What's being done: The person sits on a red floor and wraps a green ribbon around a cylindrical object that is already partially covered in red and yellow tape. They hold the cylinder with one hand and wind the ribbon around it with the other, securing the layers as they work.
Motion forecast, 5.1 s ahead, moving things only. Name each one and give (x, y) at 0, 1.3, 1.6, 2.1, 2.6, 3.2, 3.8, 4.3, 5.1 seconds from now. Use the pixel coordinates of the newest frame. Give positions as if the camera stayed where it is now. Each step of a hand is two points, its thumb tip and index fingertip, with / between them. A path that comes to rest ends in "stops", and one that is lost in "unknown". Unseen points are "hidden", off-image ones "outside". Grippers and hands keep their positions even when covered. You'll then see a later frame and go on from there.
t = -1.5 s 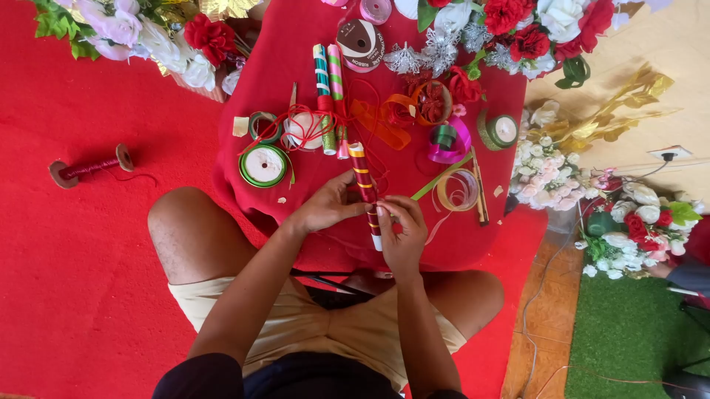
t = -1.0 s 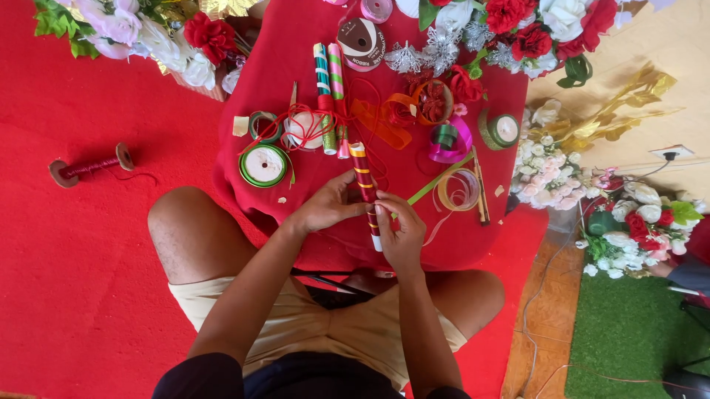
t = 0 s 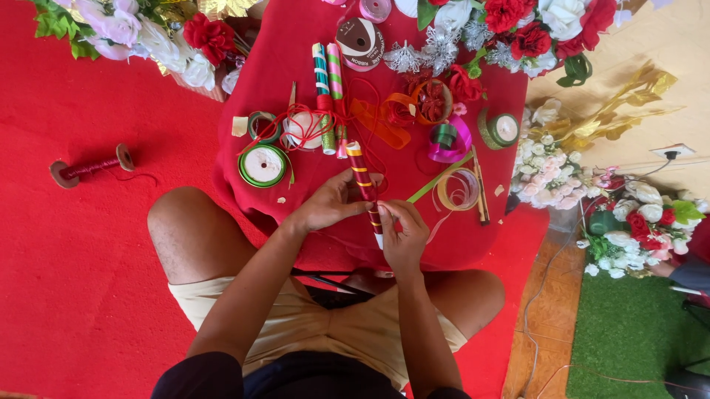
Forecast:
left hand: (372, 209)/(377, 178) (373, 213)/(376, 184) (376, 213)/(379, 185) (372, 211)/(375, 182) (372, 212)/(375, 184) (371, 211)/(376, 182) (374, 213)/(379, 187) (375, 214)/(380, 189) (364, 212)/(365, 197)
right hand: (378, 206)/(377, 203) (369, 220)/(381, 202) (366, 219)/(376, 203) (369, 218)/(377, 199) (374, 215)/(377, 202) (375, 215)/(372, 210) (371, 221)/(388, 195) (367, 225)/(380, 205) (365, 218)/(372, 202)

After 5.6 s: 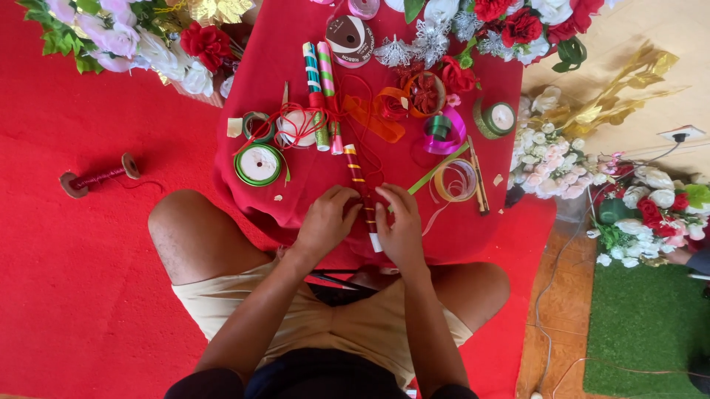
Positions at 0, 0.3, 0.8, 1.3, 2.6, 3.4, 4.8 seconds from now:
red and yellow wrapped tube: (363, 197) (363, 197) (364, 199) (362, 197) (394, 187) (381, 177) (356, 156)
left hand: (359, 205)/(359, 197) (357, 204)/(358, 196) (352, 199)/(353, 200) (349, 199)/(347, 186) (303, 220)/(318, 224) (342, 173)/(353, 174) (347, 170)/(349, 158)
right hand: (378, 205)/(375, 189) (375, 197)/(369, 190) (379, 196)/(374, 195) (381, 203)/(383, 182) (361, 216)/(370, 214) (362, 200)/(371, 193) (362, 203)/(372, 190)

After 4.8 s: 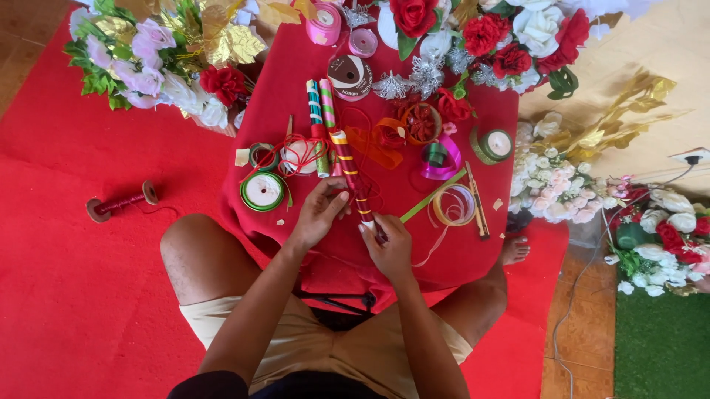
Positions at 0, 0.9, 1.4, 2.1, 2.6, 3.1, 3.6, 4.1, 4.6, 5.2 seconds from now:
red and yellow wrapped tube: (354, 182) (349, 191) (347, 203) (342, 198) (341, 200) (340, 201) (342, 199) (352, 215) (368, 218) (375, 214)
shiny dark green ribbon: (435, 154) (435, 154) (435, 154) (435, 154) (435, 154) (435, 154) (435, 154) (427, 160) (408, 220) (386, 246)
magenta ribbon: (444, 160) (444, 160) (444, 160) (444, 160) (482, 157) (458, 169) (465, 151) (471, 161) stops
left hand: (345, 196)/(346, 184) (339, 193)/(343, 192) (336, 187)/(345, 192) (330, 186)/(339, 189) (330, 187)/(340, 188) (331, 186)/(339, 188) (332, 185)/(341, 189) (361, 197)/(341, 186) (369, 201)/(350, 190) (374, 250)/(376, 246)
right hand: (360, 227)/(369, 215) (375, 226)/(385, 211) (381, 223)/(393, 208) (450, 169)/(477, 152) (498, 164)/(506, 155) (487, 172)/(495, 166) (432, 172)/(438, 156) (430, 163)/(430, 144) (419, 217)/(423, 209) (399, 239)/(397, 233)

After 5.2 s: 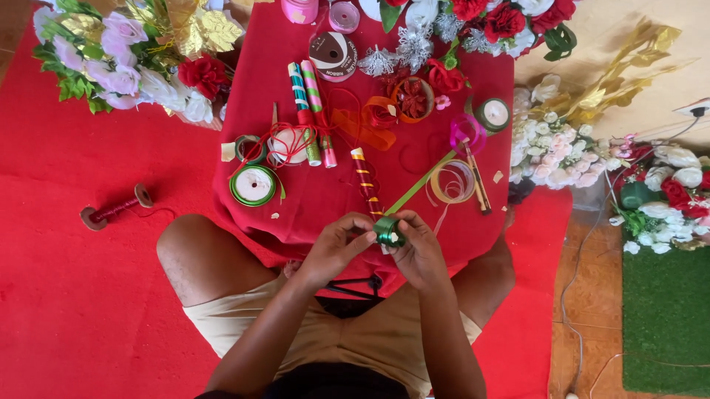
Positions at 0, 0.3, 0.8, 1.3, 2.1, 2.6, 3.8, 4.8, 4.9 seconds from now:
red and yellow wrapped tube: (371, 199) (371, 199) (371, 199) (371, 199) (371, 199) (371, 199) (370, 205) (371, 260) (376, 259)
shiny dark green ribbon: (387, 231) (378, 259) (366, 271) (349, 250) (371, 249) (434, 272) (427, 289) (374, 308) (377, 305)
left hand: (374, 236)/(376, 231) (365, 258)/(363, 259) (348, 275)/(344, 278) (268, 253)/(271, 251) (237, 239)/(243, 233) (322, 296)/(321, 294) (380, 220)/(357, 203) (366, 287)/(363, 267) (372, 292)/(367, 266)
right hand: (400, 222)/(397, 216) (377, 273)/(381, 244) (378, 286)/(387, 274) (426, 289)/(425, 288) (499, 283)/(497, 284) (549, 263)/(549, 254) (457, 293)/(475, 269) (379, 301)/(384, 285) (379, 302)/(383, 285)

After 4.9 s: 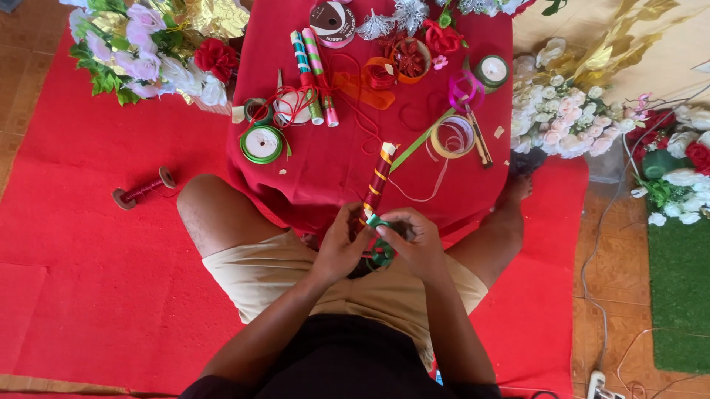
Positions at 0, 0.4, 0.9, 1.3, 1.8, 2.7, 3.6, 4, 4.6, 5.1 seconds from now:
red and yellow wrapped tube: (374, 193) (367, 193) (311, 151) (317, 121) (322, 115) (311, 112) (315, 114) (315, 115) stops
shiny dark green ribbon: (378, 242) (382, 235) (421, 101) (411, 102) (414, 93) (414, 93) (414, 93) (414, 93) (410, 92) (407, 98)
light green ribbon strip: (420, 141) (420, 141) (420, 141) (420, 141) (420, 141) (420, 128) (427, 117) (421, 132) (418, 141) (418, 141)
left hand: (372, 228)/(368, 206) (361, 224)/(358, 198) (314, 179)/(308, 163) (321, 152)/(316, 135) (327, 145)/(324, 130) stops
right hand: (378, 233)/(382, 218) (390, 225)/(395, 207) (432, 89)/(435, 80) (413, 119)/(410, 102) (395, 130)/(395, 120) (383, 139)/(379, 129) (407, 133)/(409, 110) (405, 164)/(395, 157) (403, 111)/(404, 98) (406, 117)/(408, 93)

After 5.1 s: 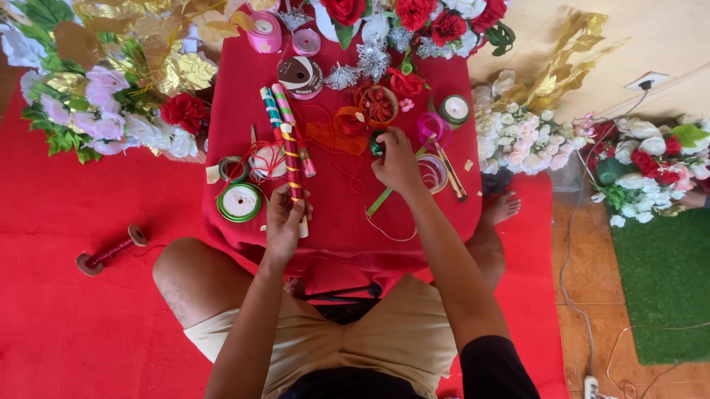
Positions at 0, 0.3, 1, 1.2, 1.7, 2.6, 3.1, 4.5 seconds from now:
red and yellow wrapped tube: (295, 180) (293, 180) (331, 227) (344, 237) (361, 247) (356, 254) (314, 236) (241, 221)
shiny dark green ribbon: (378, 143) (381, 146) (389, 250) (380, 262) (372, 282) (366, 288) (350, 272) (387, 265)
left hand: (301, 201)/(298, 188) (300, 201)/(296, 189) (335, 253)/(333, 235) (345, 265)/(345, 243) (362, 278)/(361, 254) (348, 267)/(350, 261) (310, 252)/(310, 247) (243, 238)/(242, 234)
right hand: (379, 162)/(379, 140) (387, 160)/(385, 153) (408, 250)/(409, 245) (399, 265)/(400, 253) (387, 272)/(385, 263) (369, 277)/(367, 267) (372, 301)/(370, 279) (526, 300)/(528, 291)

